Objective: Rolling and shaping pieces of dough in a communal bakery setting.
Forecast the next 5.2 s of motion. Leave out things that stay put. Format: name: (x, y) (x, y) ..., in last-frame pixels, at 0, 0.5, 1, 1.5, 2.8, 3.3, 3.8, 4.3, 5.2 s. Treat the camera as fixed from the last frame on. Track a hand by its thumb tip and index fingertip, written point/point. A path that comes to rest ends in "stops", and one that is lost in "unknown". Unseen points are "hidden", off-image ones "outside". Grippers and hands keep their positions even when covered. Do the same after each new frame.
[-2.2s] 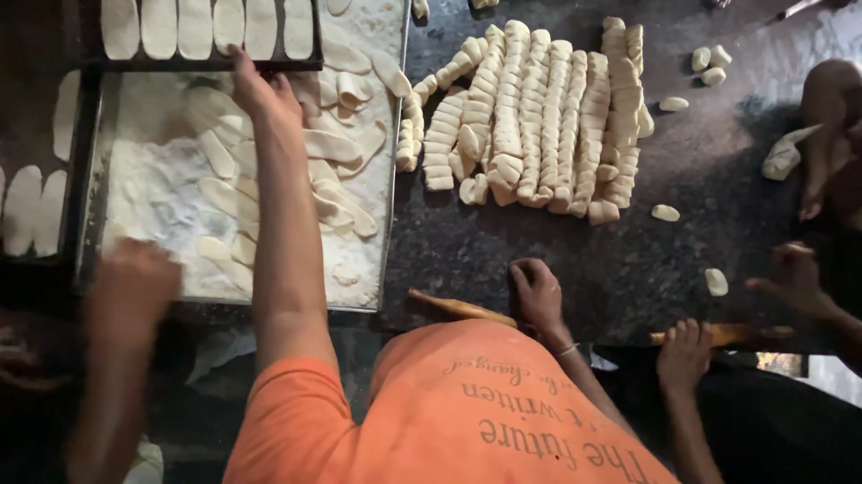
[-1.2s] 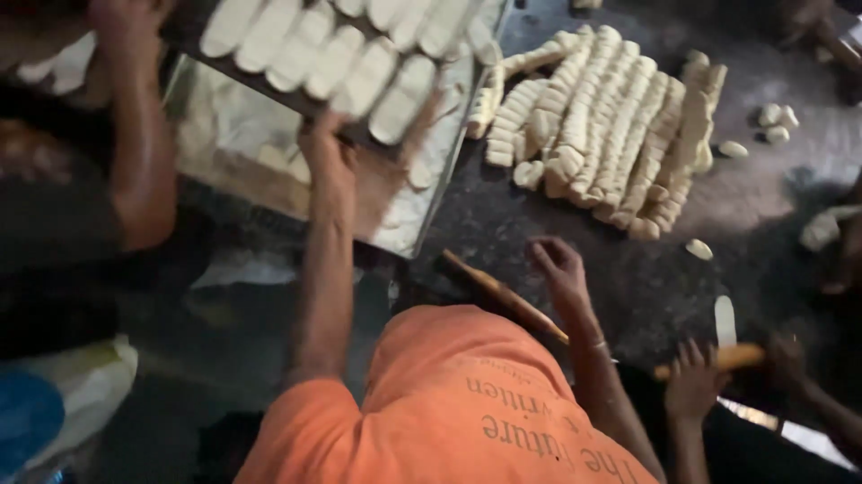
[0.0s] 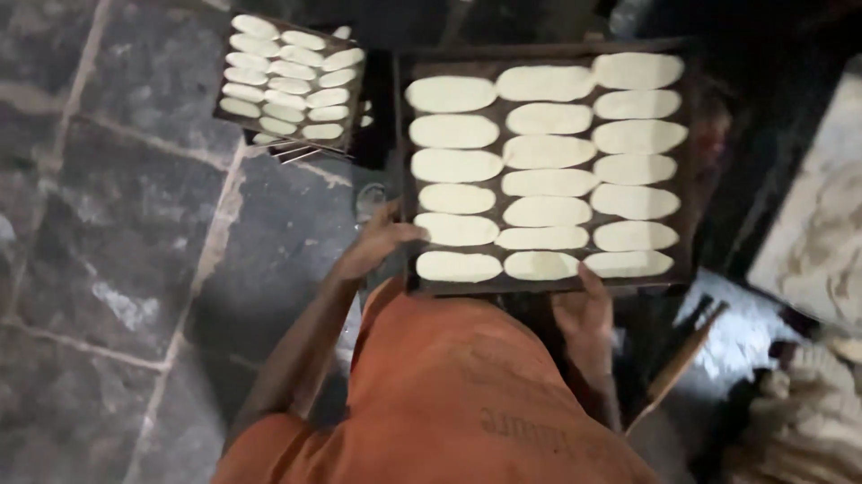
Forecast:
dark baking tray of dough ovals: (541, 168) (378, 163) (386, 157) (382, 146) hidden hidden hidden hidden hidden
thin wooden rolling pin: (677, 366) hidden hidden hidden outside outside outside outside outside
left hand: (428, 234)/(431, 211) (292, 230)/(285, 227) unknown
right hand: (574, 283)/(579, 261) (433, 224)/(430, 217) (411, 208)/(412, 208) (398, 213)/(391, 217) outside outside outside outside outside

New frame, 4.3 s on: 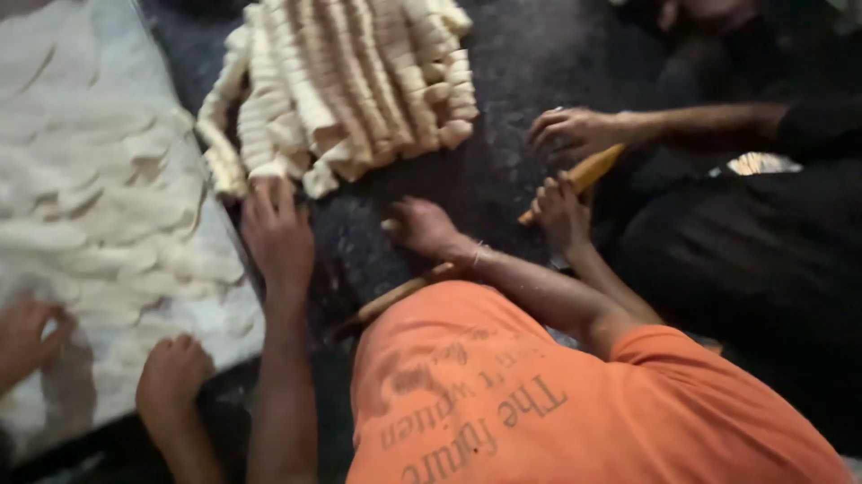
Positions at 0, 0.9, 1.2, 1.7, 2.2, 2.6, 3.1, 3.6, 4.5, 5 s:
thin wooden rolling pin: (404, 292) (381, 249) (381, 241) (376, 285) (376, 285) (376, 285) (395, 276) (368, 247) (392, 282) (392, 282)
small dough piece: (389, 225) (393, 235) (390, 230) (393, 247) (79, 279) (96, 297) stops
small dough piece: hidden hidden hidden hidden hidden (367, 217) (384, 230) (385, 238) (369, 260) (110, 317)
small dough piece: hidden hidden hidden hidden hidden (326, 158) (326, 158) (326, 158) (326, 158) (349, 193)
left hand: (307, 212)/(295, 184) (379, 272)/(357, 247) (382, 265)/(350, 241) (366, 241)/(351, 226) (183, 268)/(160, 265) (366, 226)/(363, 212) (379, 293)/(374, 268) (366, 272)/(346, 247) (355, 248)/(340, 236) (197, 308)/(178, 302)
right hand: (390, 224)/(394, 208) (403, 206)/(405, 196) (403, 180)/(406, 178) (365, 225)/(369, 209) (307, 169)/(295, 141) (372, 227)/(361, 211) (379, 241)/(380, 216) (382, 201)/(390, 187) (355, 237)/(349, 226) (331, 177)/(318, 163)

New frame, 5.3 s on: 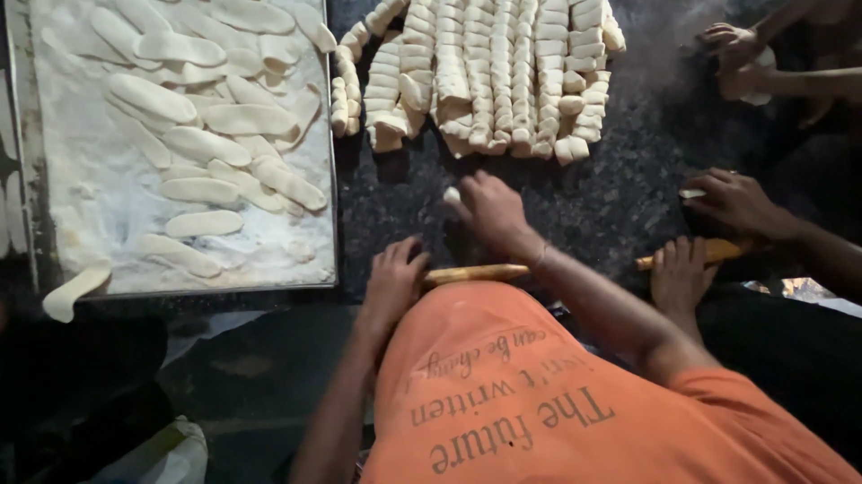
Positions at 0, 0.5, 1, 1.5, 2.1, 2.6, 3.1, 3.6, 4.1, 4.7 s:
thin wooden rolling pin: (465, 274) (477, 278) (474, 255) (456, 232) (462, 272) (462, 272) (462, 259) (446, 188) (444, 245) (444, 245)
small dough piece: (451, 196) (464, 230) (460, 230) (454, 218) (451, 248) (397, 206) (455, 203) (455, 205) (452, 204) (349, 220)
left hand: (425, 275)/(423, 254) (439, 290)/(449, 267) (441, 274)/(439, 248) (441, 257)/(421, 221) (439, 232)/(434, 225) (382, 196)/(391, 203) (440, 273)/(436, 247) (431, 217)/(399, 176) (437, 237)/(425, 214) (345, 232)/(336, 227)
right hand: (449, 205)/(463, 195) (460, 234)/(473, 227) (461, 229)/(476, 220) (485, 183)/(489, 183) (440, 224)/(444, 218) (424, 226)/(414, 203) (481, 224)/(489, 224) (480, 157)/(486, 159) (457, 197)/(463, 181) (458, 217)/(459, 197)

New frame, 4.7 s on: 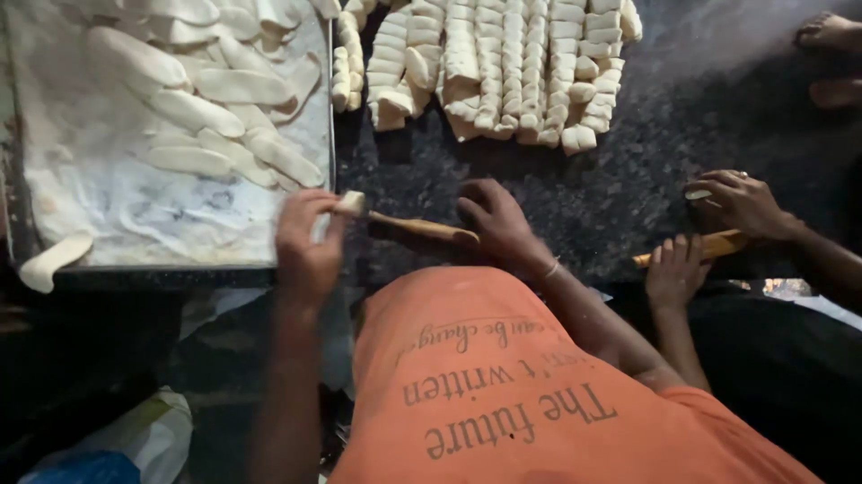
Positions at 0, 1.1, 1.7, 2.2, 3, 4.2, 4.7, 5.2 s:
thin wooden rolling pin: (431, 231) (478, 253) (471, 253) (464, 254) (460, 214) (457, 265) stops
small dough piece: (350, 203) (285, 212) (285, 212) (285, 212) (285, 212) hidden hidden hidden
small dough piece: hidden (470, 199) (472, 205) (462, 213) (462, 218) (445, 210) (431, 215) (241, 176)
left hand: (344, 212)/(335, 206) (432, 255)/(434, 232) (433, 256)/(436, 232) (431, 260)/(434, 234) (440, 236)/(421, 201) (447, 214)/(448, 211) (425, 203)/(427, 201) (267, 175)/(253, 170)
right hand: (459, 205)/(462, 184) (475, 203)/(481, 192) (473, 208)/(483, 197) (457, 221)/(473, 209) (491, 168)/(495, 172) (454, 221)/(449, 201) (444, 235)/(444, 227) (453, 225)/(452, 218)

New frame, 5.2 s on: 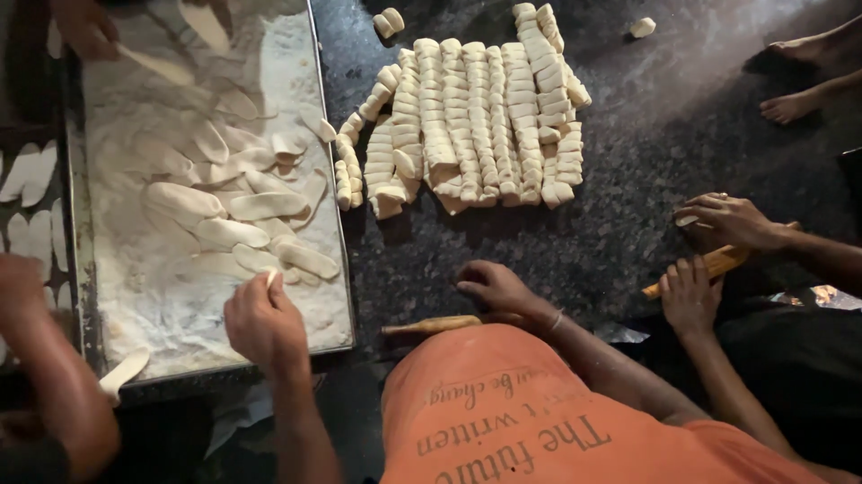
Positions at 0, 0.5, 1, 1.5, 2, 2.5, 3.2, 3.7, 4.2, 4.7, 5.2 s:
thin wooden rolling pin: (461, 323) (467, 325) (471, 312) (469, 311) (485, 299) (480, 293) (469, 293) (501, 293) (503, 295) (501, 305) (501, 305)
small dough piece: (271, 278) (231, 297) (231, 297) (231, 297) (231, 297) (231, 297) (231, 297) (231, 297) hidden hidden hidden
short row of cut dough segments: hidden hidden hidden hidden hidden (542, 193) (540, 187) (558, 163) (520, 208) (407, 247) (386, 219)
left hand: (289, 276)/(277, 274) (440, 326)/(439, 307) (437, 322)/(439, 302) (433, 340)/(432, 296) (444, 308)/(446, 285) (437, 295)/(442, 273) (437, 306)/(439, 273) (451, 306)/(455, 277) (460, 302)/(455, 267) (421, 248)/(396, 227) (461, 281)/(445, 258)
right hand: (459, 285)/(458, 279) (459, 284)/(462, 279) (465, 296)/(463, 290) (466, 299)/(462, 294) (476, 283)/(475, 279) (555, 215)/(568, 209) (535, 176)/(546, 180) (547, 172)/(566, 168) (509, 226)/(523, 199) (461, 277)/(462, 256) (466, 280)/(462, 273)

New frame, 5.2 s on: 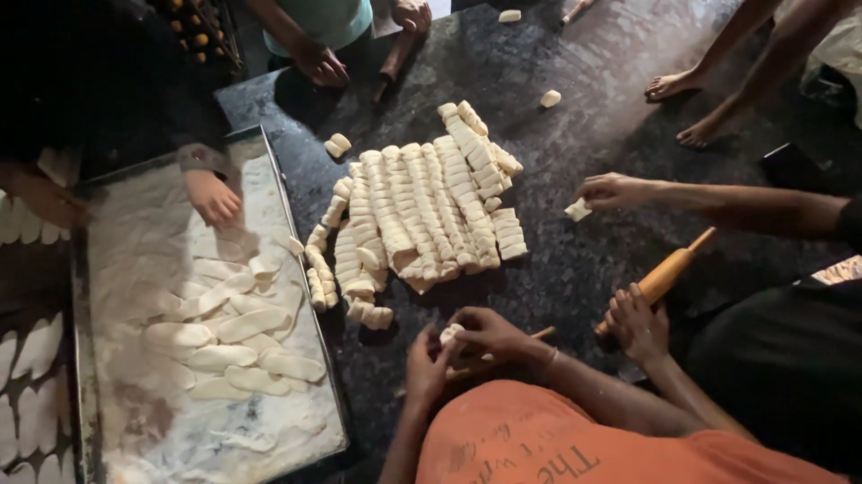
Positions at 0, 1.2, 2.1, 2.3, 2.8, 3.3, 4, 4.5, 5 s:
thin wooden rolling pin: (478, 363) (474, 350) (466, 359) stops
left hand: (451, 342)/(431, 323) (439, 378)/(442, 349) (443, 377)/(440, 353) (440, 375)/(442, 348) (446, 374)/(444, 350) stops

